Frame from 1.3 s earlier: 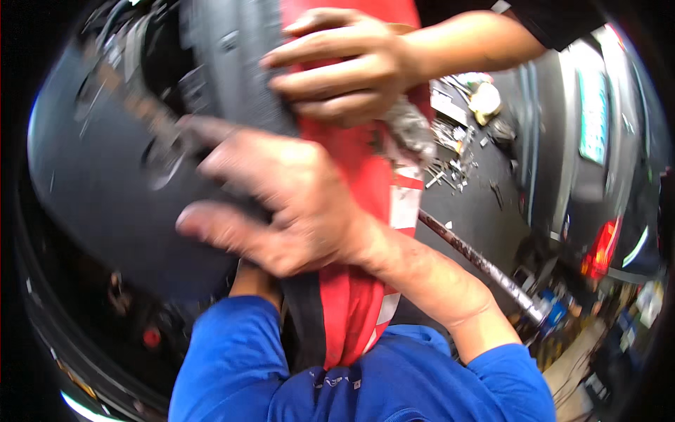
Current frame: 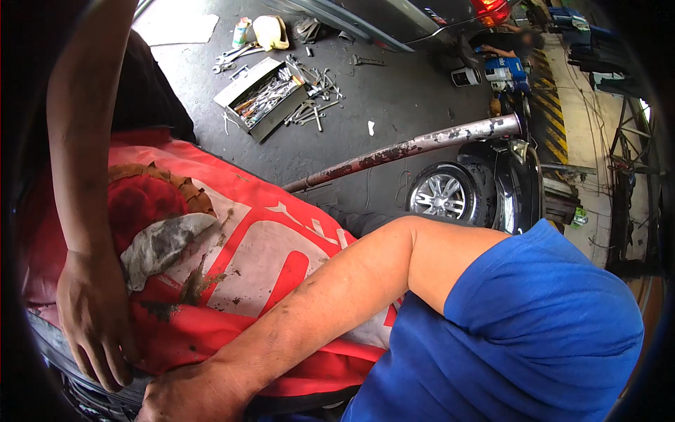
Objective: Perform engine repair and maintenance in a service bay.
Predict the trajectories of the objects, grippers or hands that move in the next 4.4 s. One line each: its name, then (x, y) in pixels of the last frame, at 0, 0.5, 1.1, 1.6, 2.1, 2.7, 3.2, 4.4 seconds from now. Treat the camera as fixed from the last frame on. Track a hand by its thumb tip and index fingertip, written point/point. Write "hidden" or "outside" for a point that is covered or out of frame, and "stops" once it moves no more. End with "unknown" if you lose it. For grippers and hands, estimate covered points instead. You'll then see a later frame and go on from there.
blue reservoir cap: hidden hidden hidden hidden hidden outside (347, 415) (332, 398)
left hand: (68, 366)/(89, 372) (71, 369)/(89, 371) (51, 286)/(60, 310) (127, 289)/(124, 307) (260, 373)/(243, 373) outside (329, 409)/(324, 388) (315, 378)/(298, 376)
right hand: outside outside outside outside (166, 421)/(161, 412) (128, 413)/(119, 388) (132, 415)/(129, 390) (139, 416)/(138, 396)

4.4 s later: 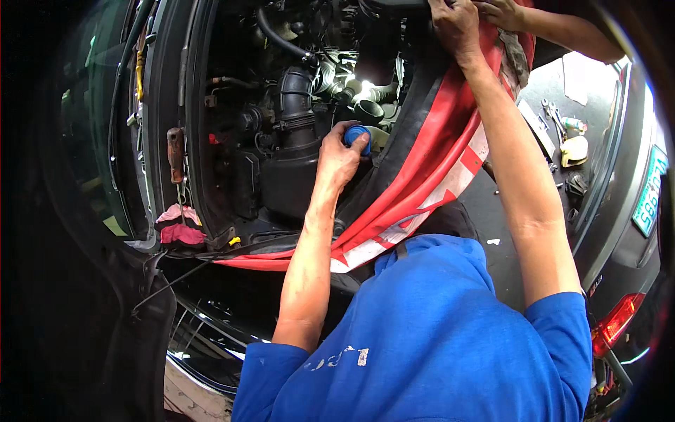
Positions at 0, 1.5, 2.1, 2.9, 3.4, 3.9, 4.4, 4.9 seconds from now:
corded work light bulb: (349, 92) (268, 102) (271, 109) (269, 116) stops
left hand: (367, 134)/(359, 122) (261, 151)/(250, 146) (287, 125)/(265, 120) (367, 89)/(364, 87) (370, 81)/(364, 92) (377, 92)/(373, 101) (374, 97)/(369, 103) (368, 96)/(366, 101)
right hand: outside (388, 59)/(394, 61) (394, 72)/(403, 71) (388, 27)/(407, 16) outside outside outside outside

